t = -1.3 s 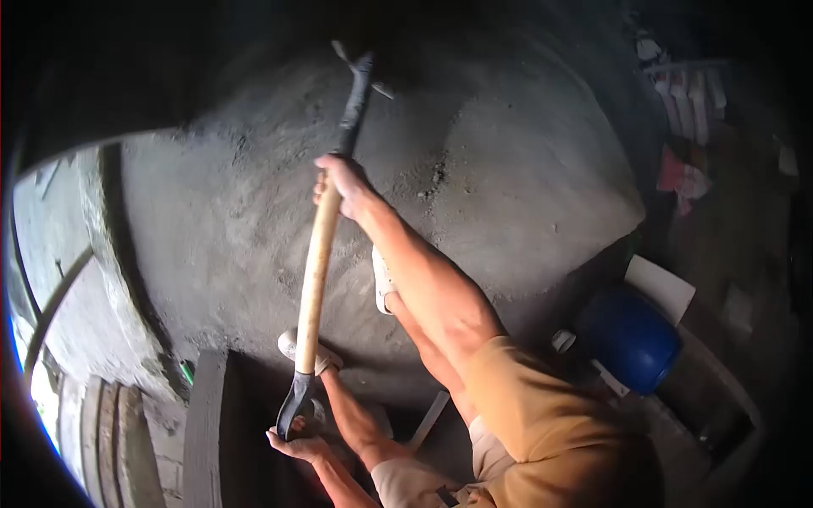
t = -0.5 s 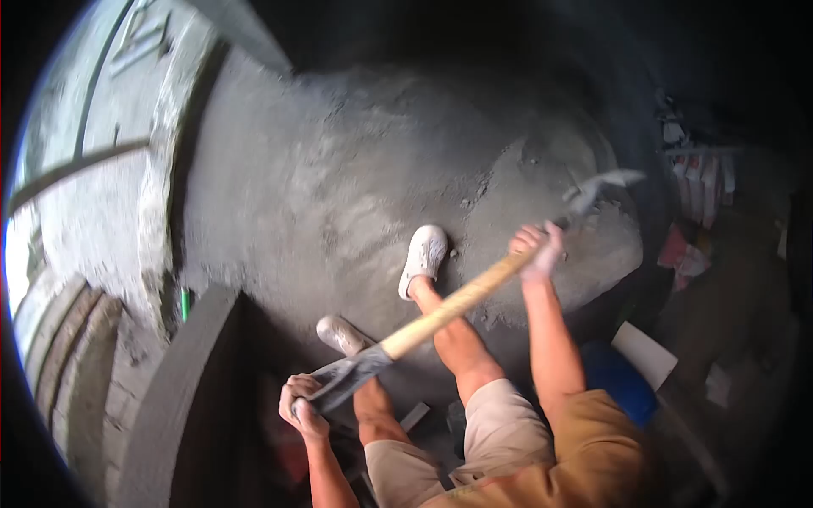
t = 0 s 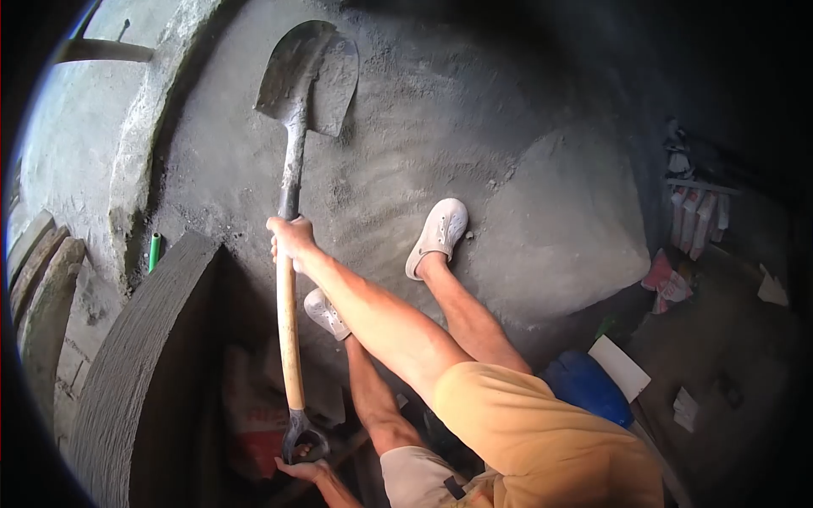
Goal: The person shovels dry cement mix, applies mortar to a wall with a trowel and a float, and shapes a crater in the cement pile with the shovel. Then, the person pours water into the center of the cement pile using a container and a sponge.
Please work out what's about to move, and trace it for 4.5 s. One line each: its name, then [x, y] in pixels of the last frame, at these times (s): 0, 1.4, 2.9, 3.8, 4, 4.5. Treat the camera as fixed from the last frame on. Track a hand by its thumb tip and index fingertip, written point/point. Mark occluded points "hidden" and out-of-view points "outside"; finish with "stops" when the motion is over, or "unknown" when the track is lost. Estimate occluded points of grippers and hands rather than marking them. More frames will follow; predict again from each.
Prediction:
wooden-handled metal shovel: [287, 254] [674, 507] [387, 461] [363, 332] [391, 325] [508, 362]
right hand: [269, 224]/[276, 229] [705, 392]/[695, 398] [410, 347]/[409, 356] [358, 311]/[361, 308] [391, 300]/[395, 299] [519, 298]/[515, 303]

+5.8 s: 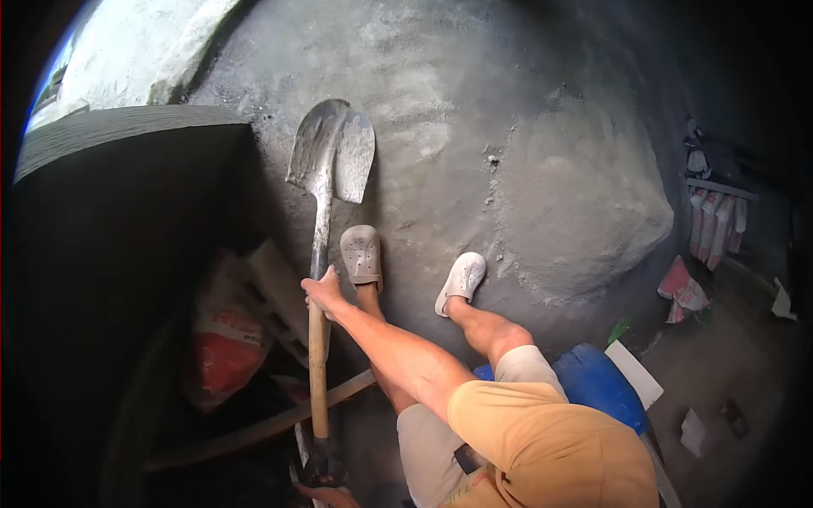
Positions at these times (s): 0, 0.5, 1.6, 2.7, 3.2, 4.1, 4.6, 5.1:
wooden-handled metal shovel: [318, 310] [399, 268] [753, 294] hidden hidden hidden hidden hidden
left hand: [299, 482]/[311, 471] [296, 447]/[323, 446] [670, 477]/[674, 467] unknown
right hand: [307, 282]/[321, 274] [424, 220]/[429, 226] [622, 441]/[614, 424] [769, 339]/[762, 336] [732, 205]/[721, 214] unknown

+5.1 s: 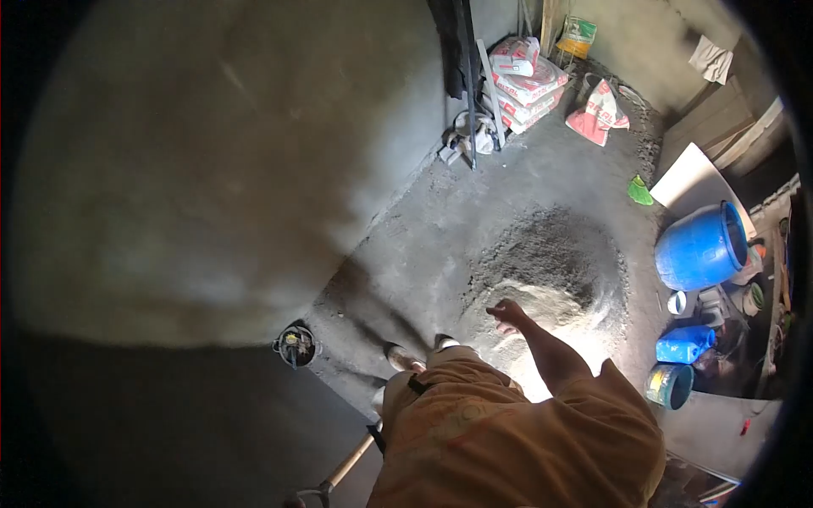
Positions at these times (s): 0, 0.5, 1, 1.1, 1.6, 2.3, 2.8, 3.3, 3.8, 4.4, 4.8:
left hand: [297, 499]/[287, 501] [306, 489]/[286, 493] [307, 434]/[291, 437] [310, 415]/[295, 419] [284, 293]/[277, 297] [373, 213]/[373, 208] [442, 222]/[437, 220] [460, 237]/[458, 234] [479, 274]/[477, 267] [521, 386]/[513, 373] [565, 456]/[567, 445]
right hand: [487, 311]/[496, 312] [724, 229]/[700, 205] unknown

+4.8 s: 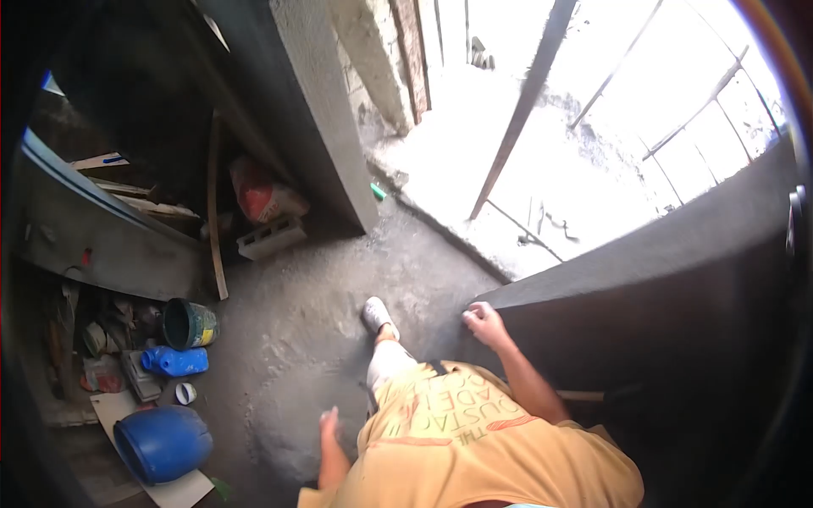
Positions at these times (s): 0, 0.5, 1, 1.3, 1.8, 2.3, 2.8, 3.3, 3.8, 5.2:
left hand: [335, 406]/[333, 411] [267, 233]/[267, 237] [405, 155]/[400, 158] [468, 124]/[463, 126] [410, 86]/[403, 91] [432, 69]/[426, 73] [491, 40]/[486, 43] [501, 40]/[496, 42] [556, 40]/[554, 42] [595, 172]/[594, 174]
right hand: [466, 316]/[472, 308] [478, 256]/[491, 260] [493, 237]/[504, 241] [509, 212]/[514, 221] [464, 171]/[467, 186] [488, 146]/[487, 159] [558, 130]/[557, 138] [559, 92]/[559, 98] [554, 74]/[553, 79] [561, 177]/[554, 181]

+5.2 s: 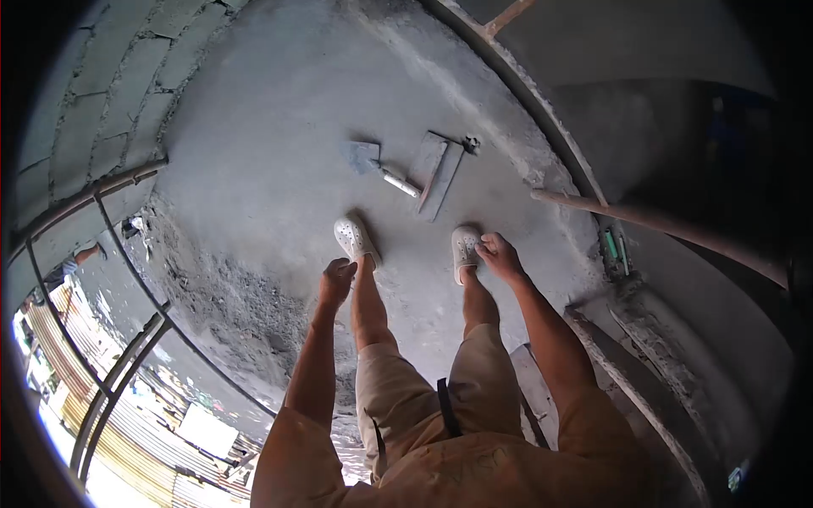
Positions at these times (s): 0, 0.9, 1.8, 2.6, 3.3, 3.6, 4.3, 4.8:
pointed metal trowel: [376, 165] [448, 160] [532, 413] [613, 393] hidden hidden hidden [719, 162]
rectangular plastering float: [437, 174] [432, 198] [477, 228] [710, 328] [719, 214] [721, 145] [683, 46] [723, 57]
left hand: [353, 268]/[348, 265] [431, 194]/[423, 185] [516, 244]/[479, 234] [728, 353]/[724, 353] [736, 215]/[734, 222] [743, 147]/[735, 144] [698, 37]/[690, 36] [733, 62]/[731, 62]
right hand: [477, 245]/[484, 237] [450, 198]/[455, 194] [493, 434]/[495, 436] [595, 412]/[593, 411] [656, 352]/[651, 354] [720, 302]/[714, 303] [711, 228]/[704, 232] [725, 158]/[721, 160]

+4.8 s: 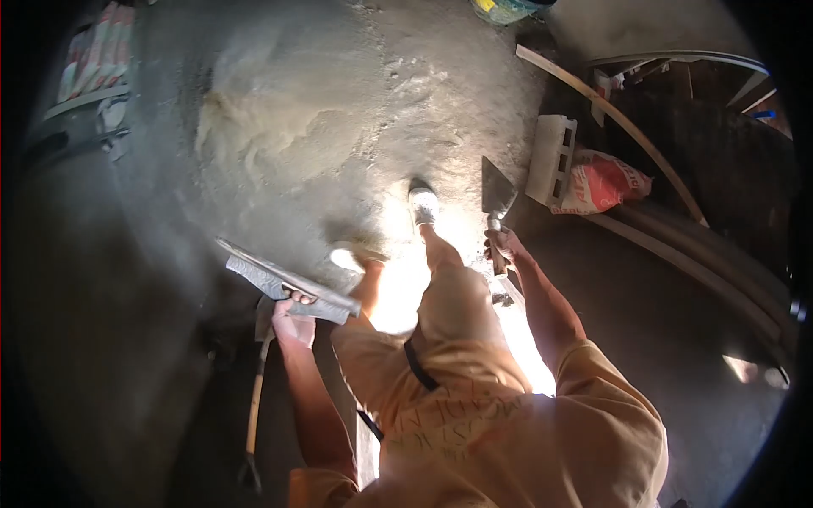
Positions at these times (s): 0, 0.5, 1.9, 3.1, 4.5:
pointed metal trowel: [495, 203] [459, 184] [404, 119] [387, 233] [297, 248]
rectangular plastering float: [288, 279] [325, 216] [307, 205] [303, 246] [288, 277]
left hand: [289, 301]/[289, 292] [321, 220]/[326, 227] [304, 212]/[305, 214] [300, 251]/[309, 252] [284, 286]/[289, 283]
right hand: [485, 234]/[487, 234] [444, 183]/[441, 187] [386, 142]/[391, 141] [397, 218]/[398, 216] [306, 242]/[309, 242]

